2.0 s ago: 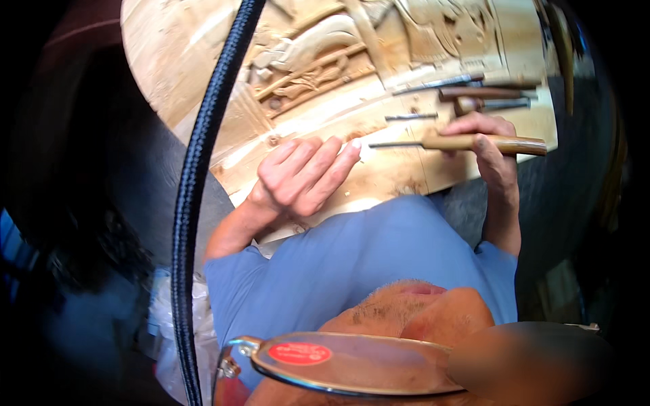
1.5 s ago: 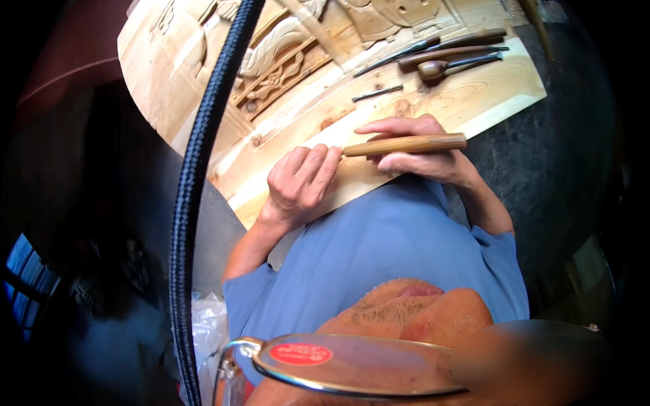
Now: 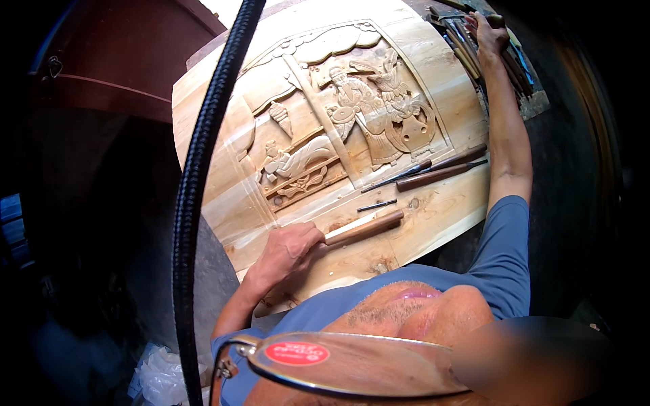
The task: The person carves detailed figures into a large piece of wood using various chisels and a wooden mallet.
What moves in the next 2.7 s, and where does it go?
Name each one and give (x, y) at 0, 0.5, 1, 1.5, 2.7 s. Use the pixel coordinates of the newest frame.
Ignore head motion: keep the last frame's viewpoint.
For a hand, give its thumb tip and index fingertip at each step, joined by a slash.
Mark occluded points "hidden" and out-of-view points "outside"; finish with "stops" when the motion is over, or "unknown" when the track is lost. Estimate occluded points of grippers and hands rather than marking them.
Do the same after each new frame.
chisel with light wooden handle: (347, 234) (362, 228) stops
fishtail chisel with dark rounded handle: (485, 24) (453, 26) (353, 168) (351, 185) (345, 176)
left hand: (320, 250)/(314, 245) (346, 218)/(348, 197) (338, 167)/(336, 146) (331, 181)/(335, 162) (333, 176)/(326, 159)
right hand: (466, 14)/(468, 16) (442, 22)/(447, 24) (366, 181)/(367, 167) (368, 200)/(359, 187) (364, 194)/(354, 180)

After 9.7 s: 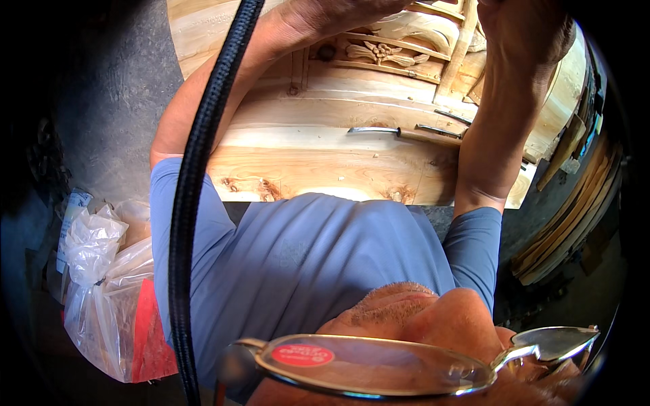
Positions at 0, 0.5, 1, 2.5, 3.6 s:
fishtail chisel with dark rounded handle: hidden hidden (361, 46) (348, 56) (326, 35)
left hand: outside outside (400, 26)/(413, 1) (389, 16)/(398, 1) (300, 63)/(304, 56)

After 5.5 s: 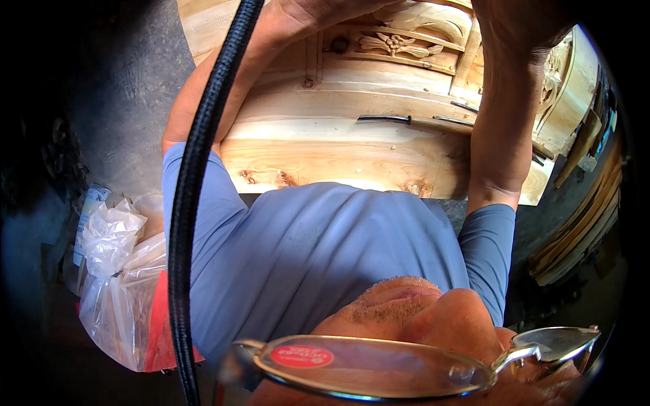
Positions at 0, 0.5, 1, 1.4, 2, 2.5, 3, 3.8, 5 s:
fishtail chisel with dark rounded handle: hidden hidden hidden (516, 69) (479, 76) (484, 72) (487, 70) (481, 66) (498, 41)
left hand: outside outside outside (432, 7)/outside (443, 59)/(469, 50) (446, 54)/(472, 44) (446, 52)/(473, 40) (447, 53)/(472, 41) (479, 43)/(494, 33)

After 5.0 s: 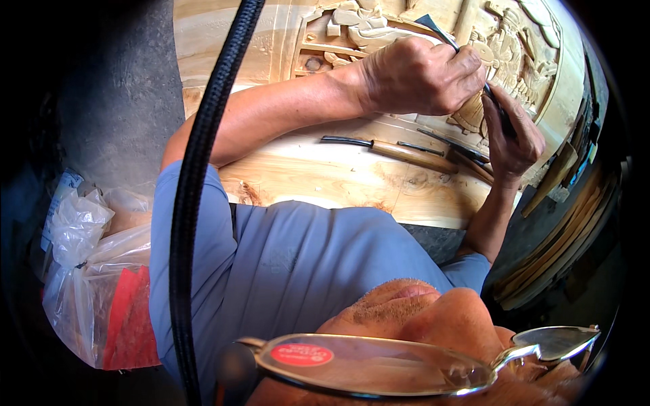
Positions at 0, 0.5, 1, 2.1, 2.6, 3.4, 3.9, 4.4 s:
left hand: (454, 74)/(471, 65) (458, 72)/(463, 67) (458, 70)/(462, 66) (461, 73)/(461, 69) (459, 69)/(464, 65) (459, 70)/(464, 65) (469, 68)/(464, 65) (462, 65)/(463, 62)

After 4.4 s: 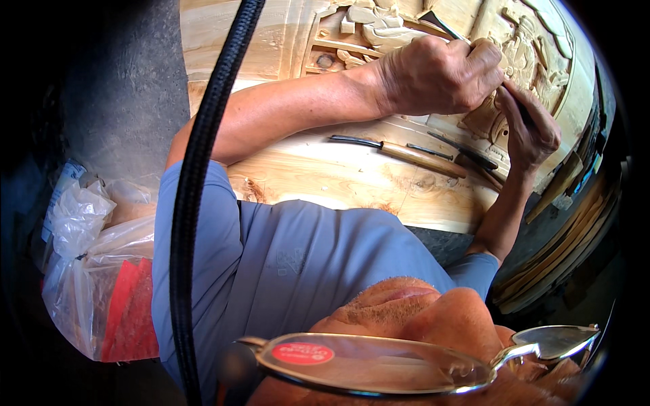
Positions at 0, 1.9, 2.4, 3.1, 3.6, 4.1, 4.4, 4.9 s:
fishtail chisel with dark rounded handle: (485, 68) (487, 70) (506, 137) (587, 121) (335, 36) (329, 18) (321, 4) outside
left hand: (476, 69)/(477, 67) (471, 71)/(475, 69) (477, 118)/(498, 110) (402, 78)/(425, 57) (381, 33)/(390, 1) (382, 42)/(400, 18) (377, 29)/(388, 16) (381, 37)/(394, 26)
right hand: (501, 90)/(506, 79) (502, 95)/(509, 83) (508, 186)/(526, 152) (541, 71)/(564, 78) (184, 118)/(255, 58) (187, 50)/(207, 40) (146, 44)/outside outside

